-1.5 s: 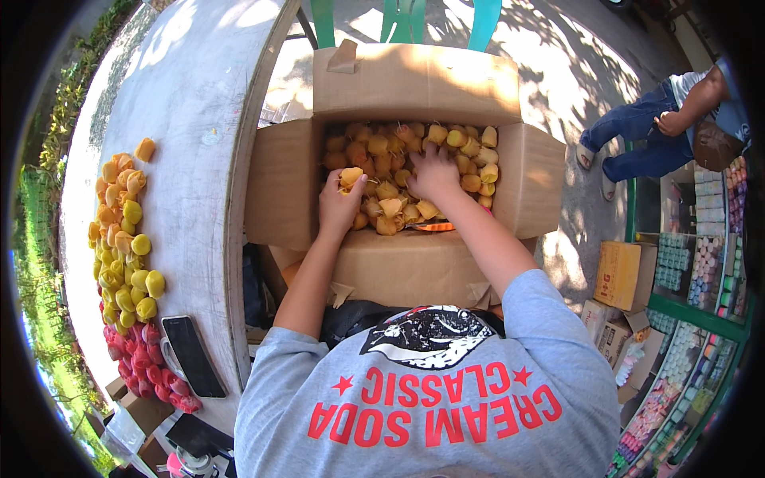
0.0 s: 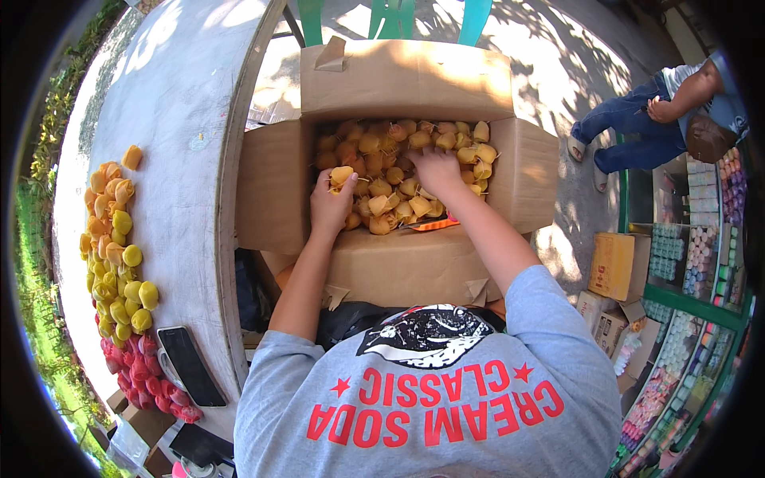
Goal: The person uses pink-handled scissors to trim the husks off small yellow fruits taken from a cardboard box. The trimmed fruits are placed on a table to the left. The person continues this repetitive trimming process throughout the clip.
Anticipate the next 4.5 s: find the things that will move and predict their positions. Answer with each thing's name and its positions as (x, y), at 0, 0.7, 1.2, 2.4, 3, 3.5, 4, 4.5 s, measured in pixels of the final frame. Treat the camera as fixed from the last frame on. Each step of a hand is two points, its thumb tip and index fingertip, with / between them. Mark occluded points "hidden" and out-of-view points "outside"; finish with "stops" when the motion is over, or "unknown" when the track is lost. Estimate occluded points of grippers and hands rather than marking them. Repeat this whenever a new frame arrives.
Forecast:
bunch of yellow-orange rose-shaped candles: (341, 178) (343, 177) (345, 180) (355, 191) (356, 192) (354, 186) (356, 186) (357, 193)
pale orange rose-shaped candle: hidden hidden hidden hidden hidden hidden (427, 129) (393, 177)
left hand: (355, 175)/(341, 172) (357, 175)/(342, 171) (354, 173)/(351, 181) (339, 164)/(364, 150) (341, 170)/(368, 148) (333, 165)/(364, 152) (333, 163)/(364, 149) (335, 164)/(376, 154)
right hand: (421, 165)/(413, 155) (445, 140)/(449, 119) (424, 142)/(436, 127) (411, 148)/(424, 124) (415, 143)/(422, 123) (424, 136)/(423, 124) (434, 129)/(429, 125) (408, 166)/(388, 156)

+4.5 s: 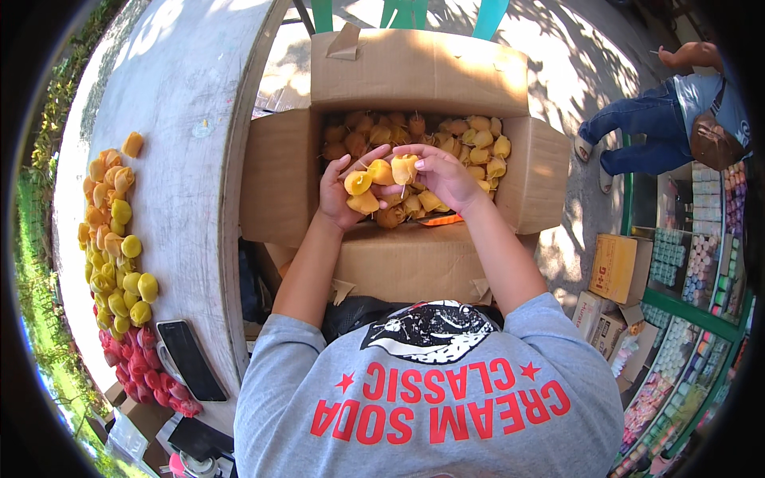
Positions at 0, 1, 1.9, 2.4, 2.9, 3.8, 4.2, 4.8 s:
bunch of yellow-orange rose-shaped candles: (366, 185) (357, 176) (357, 175) (349, 176) (350, 176) (350, 177) (351, 175) (366, 188)
yellow rose-shaped candle: hidden hidden hidden (403, 154) (412, 192) hidden hidden hidden
left hand: (344, 155)/(386, 145) (333, 155)/(357, 147) (334, 154)/(358, 147) (324, 156)/(348, 145) (325, 157)/(347, 147) (326, 157)/(347, 148) (327, 157)/(349, 147) (343, 154)/(385, 146)
right hand: (420, 160)/(399, 149) (413, 143)/(420, 123) (391, 115)/(402, 107) (393, 169)/(395, 140) (407, 172)/(408, 159) (388, 136)/(402, 101) (411, 149)/(408, 128) (424, 131)/(410, 145)

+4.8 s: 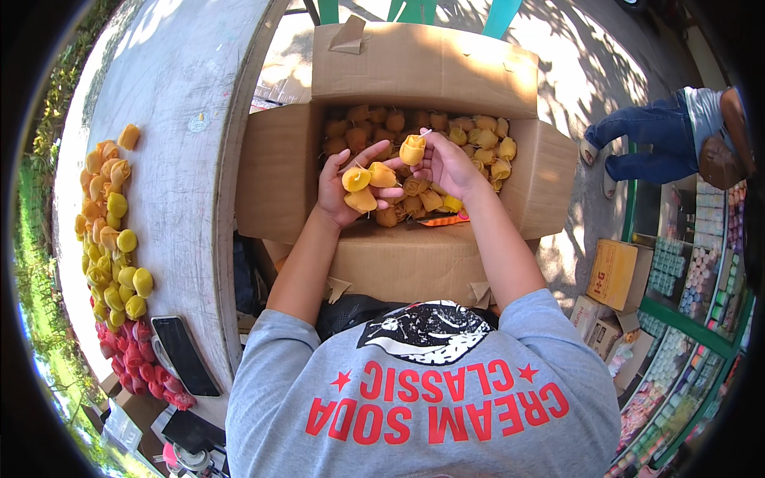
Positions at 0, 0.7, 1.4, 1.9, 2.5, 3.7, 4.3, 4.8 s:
bunch of yellow-orange rose-shaped candles: (366, 185) (343, 173) (348, 171) (348, 171) (349, 172) (382, 222) (384, 218) (379, 215)
orange rose-shaped candle: hidden hidden hidden hidden hidden hidden (413, 144) (400, 187)
left hand: (344, 150)/(387, 142) (322, 152)/(341, 141) (325, 150)/(345, 140) (328, 151)/(347, 142) (327, 151)/(347, 143) (403, 201)/(412, 217) (401, 184)/(416, 208) (387, 181)/(408, 189)
right hand: (428, 129)/(413, 143) (370, 182)/(376, 146) (392, 172)/(392, 142) (402, 158)/(400, 131) (398, 153)/(393, 139) (416, 135)/(413, 129) (423, 127)/(418, 128) (422, 141)/(412, 137)

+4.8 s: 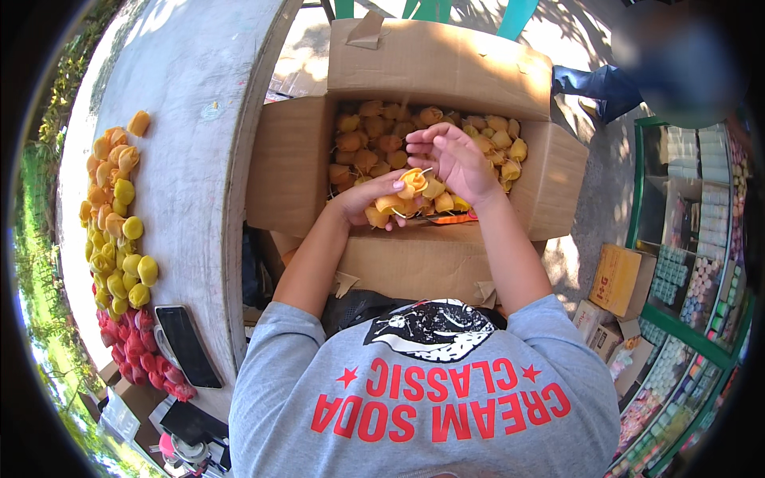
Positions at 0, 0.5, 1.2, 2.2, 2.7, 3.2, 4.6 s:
bunch of yellow-orange rose-shaped candles: (390, 210) (394, 215) (395, 208) (355, 157) (351, 159) (354, 161) (364, 167)
orange rose-shaped candle: (412, 183) (412, 204) (410, 194) (344, 137) (343, 142) (344, 141) (354, 145)
left hand: (399, 177)/(419, 185) (408, 199)/(424, 207) (401, 190)/(426, 197) (329, 138)/(360, 131) (331, 140)/(353, 140) (332, 140)/(353, 146) (338, 142)/(375, 139)
right hand: (436, 138)/(426, 134) (412, 144)/(412, 137) (411, 150)/(410, 143) (501, 152)/(504, 137) (398, 157)/(400, 129) (476, 142)/(479, 119) (404, 148)/(404, 146)

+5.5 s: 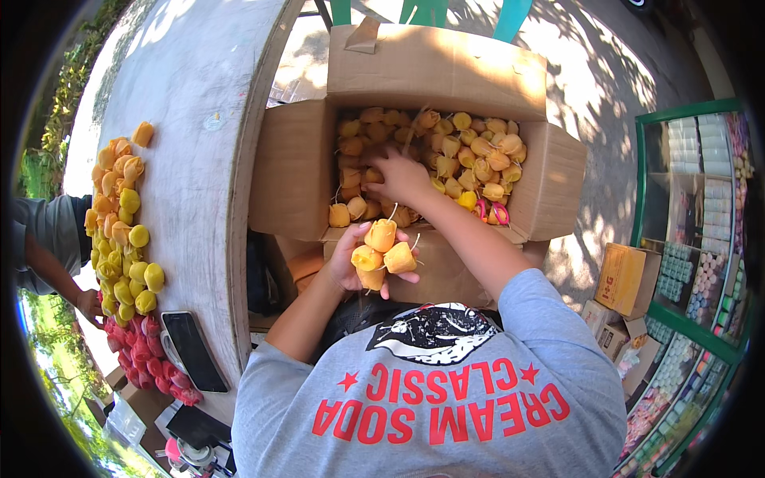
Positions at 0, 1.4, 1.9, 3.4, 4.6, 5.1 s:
orange rose-shaped candle: hidden (386, 158) (401, 176) hidden hidden hidden
right hand: (371, 190)/(365, 159) (379, 170)/(379, 154) (398, 154)/(381, 156) (361, 181)/(372, 168) (362, 190)/(366, 181) (356, 186)/(362, 176)

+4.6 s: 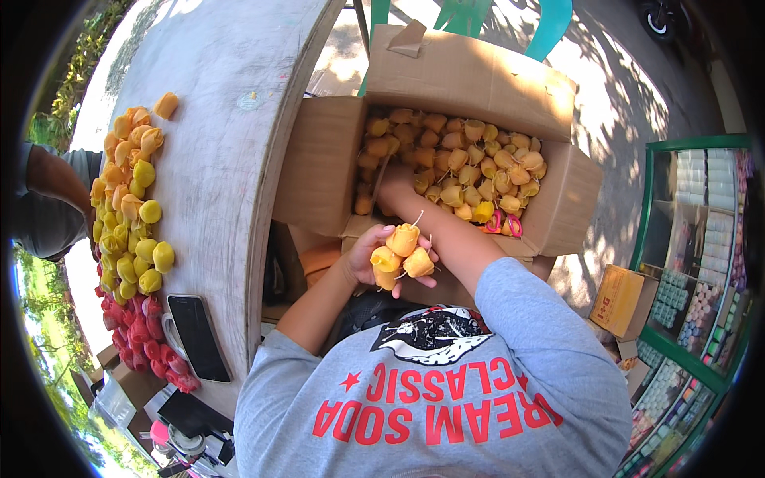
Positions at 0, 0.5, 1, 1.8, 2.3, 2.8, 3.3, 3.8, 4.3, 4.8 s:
bunch of yellow-orange rose-shaped candles: (399, 257) (396, 258) (398, 255) (398, 241) (399, 242) (405, 254) stops
orange rose-shaped candle: (403, 240) (401, 241) (403, 238) (395, 220) (393, 216) (405, 231) stops
orange rose-shaped candle: hidden hidden hidden (427, 197) (404, 266) (409, 280) stops
left hand: (388, 222)/(428, 244) (387, 224)/(424, 246) (388, 221)/(426, 242) (377, 204)/(426, 214) (377, 204)/(420, 213) (390, 215)/(432, 233) stops
right hand: (381, 188)/(384, 181) (374, 184)/(381, 175) (383, 184)/(388, 174) (440, 209)/(421, 180) (429, 218)/(420, 197) (390, 186)/(381, 177) (377, 182)/(370, 173) (433, 155)/(437, 138) (377, 170)/(378, 161) (404, 156)/(396, 144)

